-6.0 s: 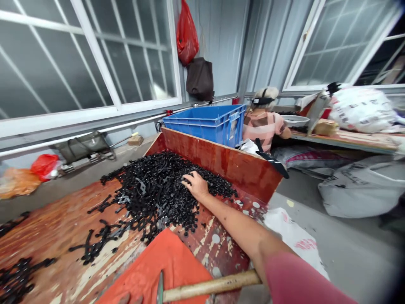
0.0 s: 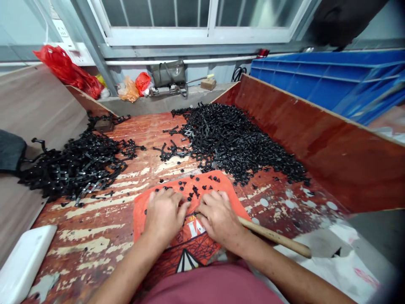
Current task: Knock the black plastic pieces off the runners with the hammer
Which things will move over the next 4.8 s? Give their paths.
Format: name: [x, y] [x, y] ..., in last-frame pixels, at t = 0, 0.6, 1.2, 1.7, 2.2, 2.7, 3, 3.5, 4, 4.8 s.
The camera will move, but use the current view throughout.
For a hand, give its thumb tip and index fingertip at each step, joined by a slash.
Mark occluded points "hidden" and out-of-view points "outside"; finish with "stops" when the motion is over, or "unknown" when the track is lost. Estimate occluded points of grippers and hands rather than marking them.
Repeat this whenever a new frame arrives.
left hand: [187, 203]/[184, 206] [188, 194]/[183, 199] [186, 192]/[188, 196] [165, 178]/[164, 180] [196, 191]/[196, 194] [154, 189]/[158, 191] [155, 189]/[160, 188] [162, 185]/[162, 190] [144, 196]/[147, 195] [160, 222]/[160, 229]
right hand: [198, 213]/[199, 215] [200, 192]/[203, 199] [201, 188]/[201, 191] [196, 191]/[197, 195] [210, 186]/[210, 192] [173, 184]/[175, 189] [171, 184]/[172, 188] [170, 186]/[171, 190] [177, 185]/[177, 186] [166, 186]/[169, 181]

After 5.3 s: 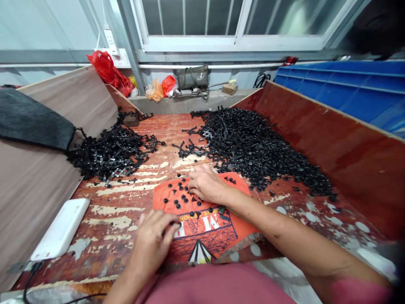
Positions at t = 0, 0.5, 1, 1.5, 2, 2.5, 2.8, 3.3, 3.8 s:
left hand: [172, 221]/[174, 221] [167, 216]/[168, 215] [186, 214]/[186, 211] [191, 216]/[192, 216] [181, 193]/[183, 194] [172, 186]/[175, 188] [167, 189]/[168, 195] [180, 185]/[182, 186] [176, 181]/[176, 181]
right hand: [191, 188]/[194, 192] [199, 186]/[202, 191] [205, 195]/[204, 198] [210, 218]/[211, 222] [186, 200]/[189, 200] [207, 177]/[205, 182] [204, 177]/[204, 182] [207, 177]/[209, 181] [200, 179]/[202, 184]

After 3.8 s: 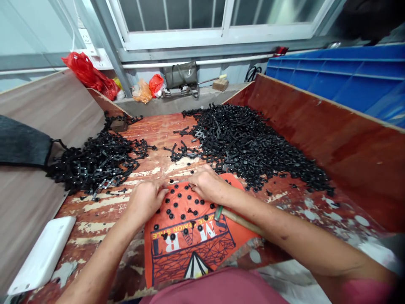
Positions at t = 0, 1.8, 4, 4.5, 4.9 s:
branched black plastic runner: hidden [181, 162] [133, 223] [147, 255] [152, 213]
left hand: [166, 190]/[168, 190] [137, 223]/[134, 213] [141, 247]/[117, 211] [150, 246]/[153, 245] [133, 237]/[142, 221]
right hand: [193, 186]/[195, 190] [170, 151]/[165, 144] [136, 232]/[140, 211] [164, 246]/[150, 243] [160, 224]/[164, 227]

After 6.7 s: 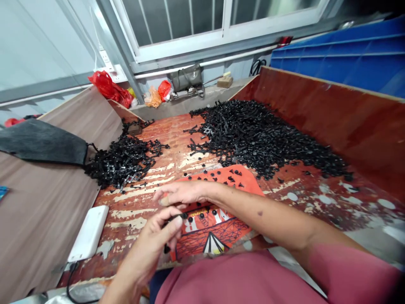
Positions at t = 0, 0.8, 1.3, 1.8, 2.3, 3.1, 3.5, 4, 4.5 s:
hammer with green head and wooden handle: [243, 213] [243, 213] [243, 213] [243, 213] [234, 203] [264, 208] [252, 208] [219, 215] [208, 218]
branched black plastic runner: [171, 225] [160, 220] [162, 217] [157, 218] [166, 214] stops
left hand: [182, 216]/[181, 224] [168, 212]/[161, 227] [173, 211]/[169, 223] [166, 211]/[161, 225] [174, 206]/[169, 220] [178, 207]/[174, 220] stops
right hand: [163, 205]/[155, 206] [186, 218]/[186, 221] [188, 219]/[190, 221] [177, 205]/[181, 210] [234, 193]/[234, 193] [265, 210]/[267, 210] [248, 208]/[242, 212] [217, 212]/[199, 199] [207, 215]/[191, 199]

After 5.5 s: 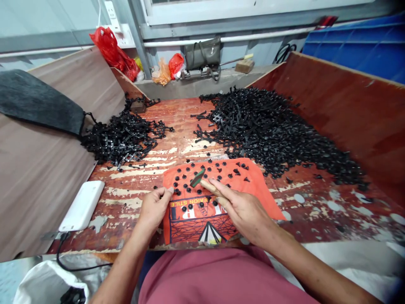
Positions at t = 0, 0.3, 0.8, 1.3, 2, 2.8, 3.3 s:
hammer with green head and wooden handle: [225, 197] [223, 199] [214, 197] [214, 203] [219, 198] [196, 206] [231, 206]
branched black plastic runner: [164, 196] [164, 198] [165, 199] [165, 199] [170, 199] [178, 214] [175, 213]
left hand: [174, 189]/[169, 203] [174, 191]/[170, 204] [173, 192]/[175, 201] [173, 192]/[174, 203] [172, 196]/[174, 192] [183, 214]/[186, 205] [179, 205]/[178, 206]
right hand: [219, 197]/[208, 178] [218, 199]/[206, 181] [206, 198]/[194, 177] [201, 202]/[189, 184] [209, 200]/[203, 198] [193, 214]/[191, 221] [224, 209]/[217, 205]

